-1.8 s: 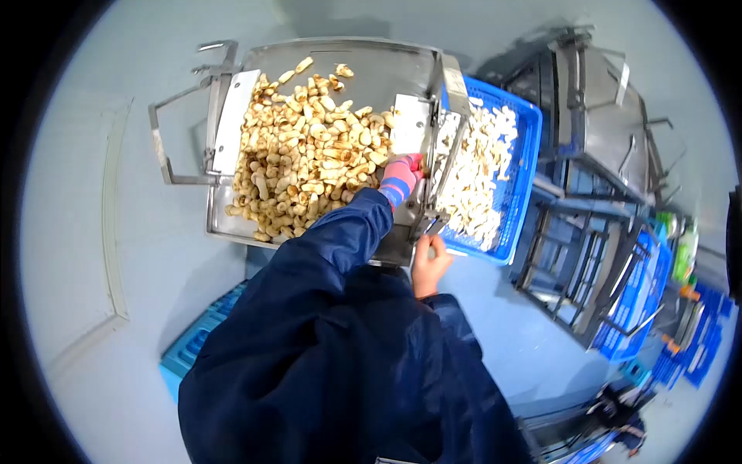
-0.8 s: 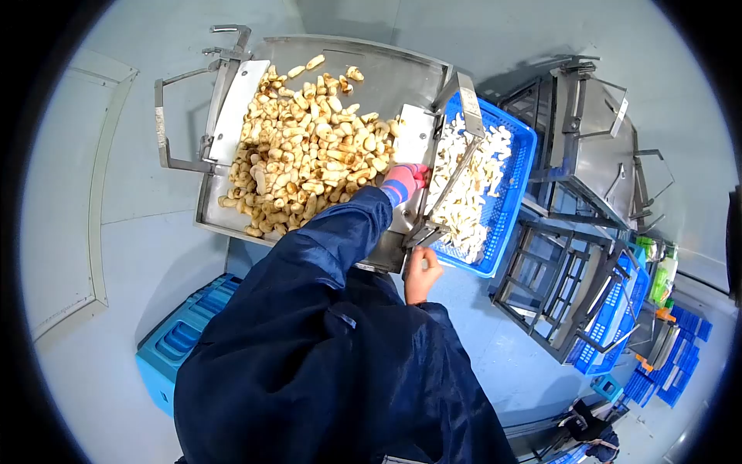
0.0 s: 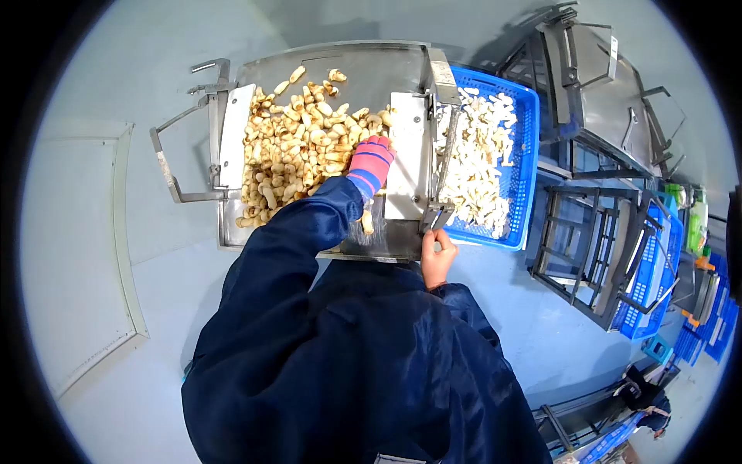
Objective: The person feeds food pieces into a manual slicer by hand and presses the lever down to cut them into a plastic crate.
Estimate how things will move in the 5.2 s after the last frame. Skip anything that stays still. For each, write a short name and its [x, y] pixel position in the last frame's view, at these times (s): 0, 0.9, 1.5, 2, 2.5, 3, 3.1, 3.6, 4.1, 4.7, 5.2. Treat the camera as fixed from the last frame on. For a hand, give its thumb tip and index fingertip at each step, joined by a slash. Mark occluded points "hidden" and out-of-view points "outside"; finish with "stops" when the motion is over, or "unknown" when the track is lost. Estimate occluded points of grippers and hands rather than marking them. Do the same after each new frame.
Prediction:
tan food piece: hidden hidden hidden hidden [379, 120] [426, 163] [426, 160] [428, 160] [429, 159] [429, 160] hidden
left hand: [393, 157]/[391, 152] [419, 166]/[421, 154] [423, 164]/[424, 151] [421, 164]/[424, 154] [392, 139]/[390, 133] [421, 165]/[420, 155] [420, 168]/[420, 156] [424, 167]/[423, 152] [422, 170]/[427, 154] [424, 167]/[424, 156] [392, 164]/[390, 149]

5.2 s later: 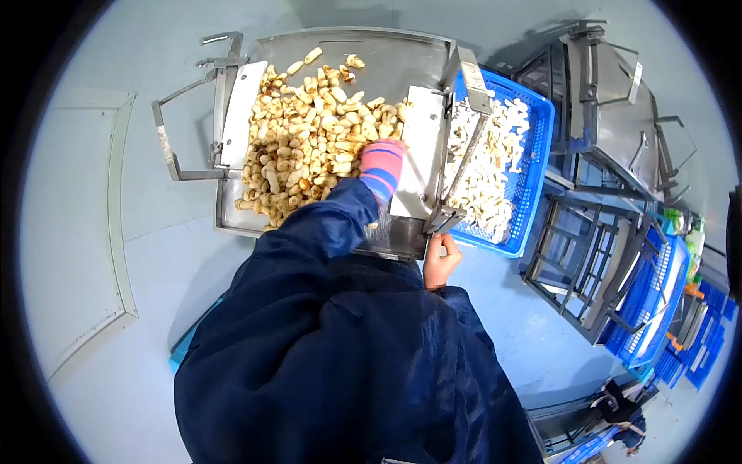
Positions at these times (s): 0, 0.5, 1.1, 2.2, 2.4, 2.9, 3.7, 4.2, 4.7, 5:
left hand: [404, 161]/[404, 144] [431, 163]/[434, 154] [431, 172]/[435, 152] [435, 176]/[437, 154] [434, 176]/[439, 153] [433, 176]/[440, 154] [409, 115]/[412, 109] [439, 157]/[431, 148] [432, 175]/[434, 156] [433, 171]/[434, 154]

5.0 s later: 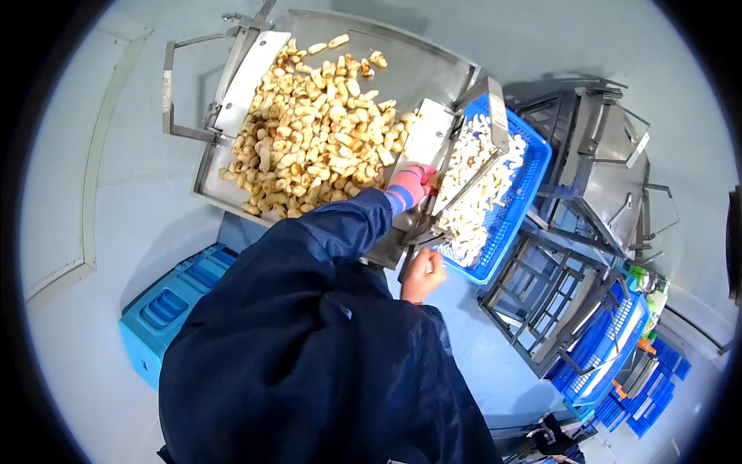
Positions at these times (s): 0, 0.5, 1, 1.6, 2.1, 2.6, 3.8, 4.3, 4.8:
steel slicer lever with blade and handle: [466, 191] [468, 188] [466, 188] [464, 187] [462, 186] [462, 186] [464, 185] [449, 181] [453, 177]
tan food piece: hidden hidden hidden hidden [424, 163] [434, 173] [439, 178] hidden hidden
left hand: [427, 187]/[432, 171] [427, 187]/[435, 175] [428, 185]/[436, 175] [438, 179]/[443, 169] [430, 160]/[425, 155] [431, 175]/[435, 168] [433, 174]/[434, 170] [452, 154]/[455, 147] [441, 152]/[448, 141]
right hand: [423, 249]/[418, 257] [424, 248]/[420, 255] [417, 250]/[414, 258] [420, 250]/[416, 259] [423, 250]/[419, 260] [421, 250]/[418, 258] [427, 248]/[423, 256] [424, 252]/[422, 261] [469, 235]/[461, 224]

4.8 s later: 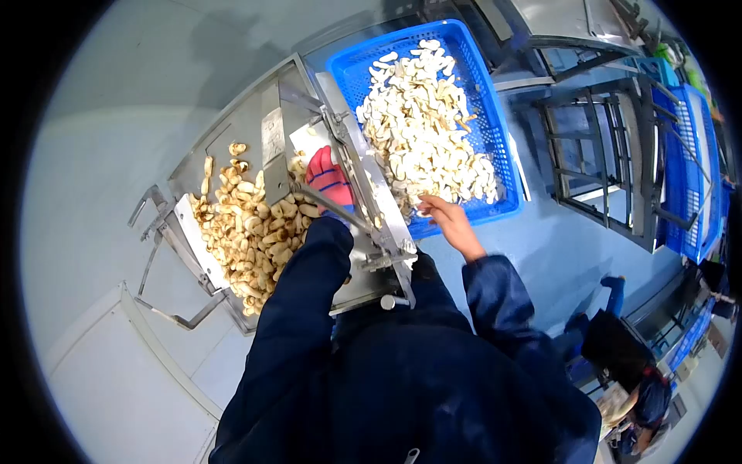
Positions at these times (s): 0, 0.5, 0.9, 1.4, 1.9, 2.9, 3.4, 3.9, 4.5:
steel slicer lever with blade and handle: [344, 211] [344, 211] [344, 211] [344, 211] [338, 227] [350, 212] [360, 202] stops
tan food piece: hidden hidden hidden hidden [263, 229] [360, 194] [367, 184] [344, 197] [365, 186]
left hand: [336, 168]/[330, 153] [337, 165]/[327, 145] [337, 164]/[327, 144] [324, 190]/[313, 173] [271, 233]/[266, 221] [362, 207]/[351, 188] [365, 199]/[358, 181] [348, 203]/[341, 192] [360, 196]/[358, 182]
right hand: [431, 213]/[418, 206] [411, 149]/[415, 146] [417, 163]/[407, 141] [437, 213]/[433, 205] [383, 310]/[374, 296] [382, 284]/[386, 291] [386, 280]/[392, 286] stops

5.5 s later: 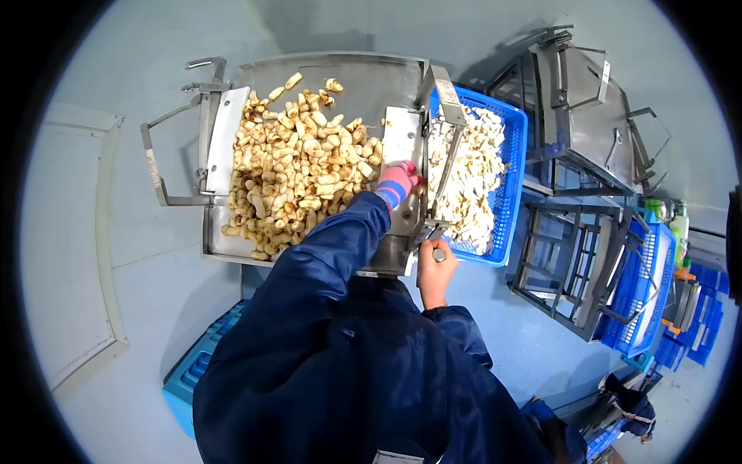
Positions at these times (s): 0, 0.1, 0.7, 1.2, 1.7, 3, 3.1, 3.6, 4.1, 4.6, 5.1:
tan food piece: hidden hidden hidden hidden hidden [389, 163] [401, 167] [418, 180] [419, 182] [419, 182] hidden
left hand: [417, 179]/[412, 172] [415, 177]/[411, 173] [413, 195]/[414, 177] [415, 187]/[416, 176] [416, 183]/[417, 178] [391, 168]/[390, 159] [402, 175]/[404, 166] [410, 188]/[414, 172] [414, 187]/[416, 172] [411, 186]/[417, 174] [401, 167]/[405, 156]

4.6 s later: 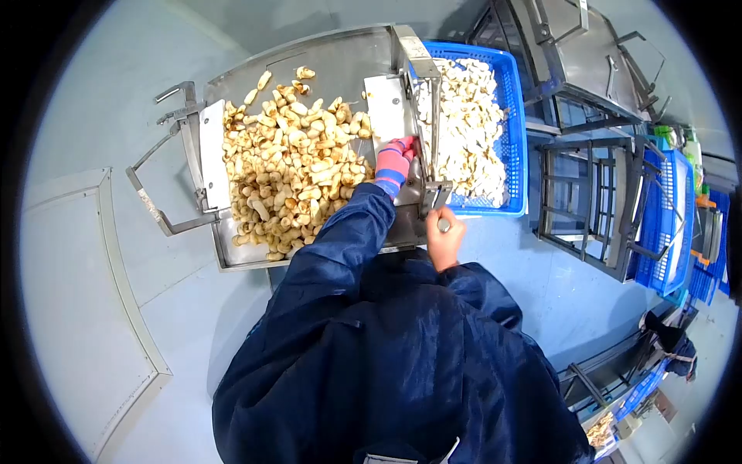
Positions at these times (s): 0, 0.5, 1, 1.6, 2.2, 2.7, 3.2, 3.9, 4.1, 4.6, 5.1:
tan food piece: hidden hidden [382, 135] [414, 145] [415, 143] [416, 143] hidden hidden hidden hidden hidden
tan food piece: hidden hidden hidden hidden hidden hidden hidden [378, 121] [409, 145] [414, 145] [419, 147]
left hand: [408, 153]/[412, 139] [390, 136]/[392, 124] [387, 147]/[381, 141] [410, 155]/[408, 141] [410, 154]/[411, 136] [411, 155]/[411, 136] [412, 149]/[412, 139] [379, 128]/[380, 117] [401, 149]/[406, 135] [411, 157]/[409, 143] [409, 156]/[411, 140]

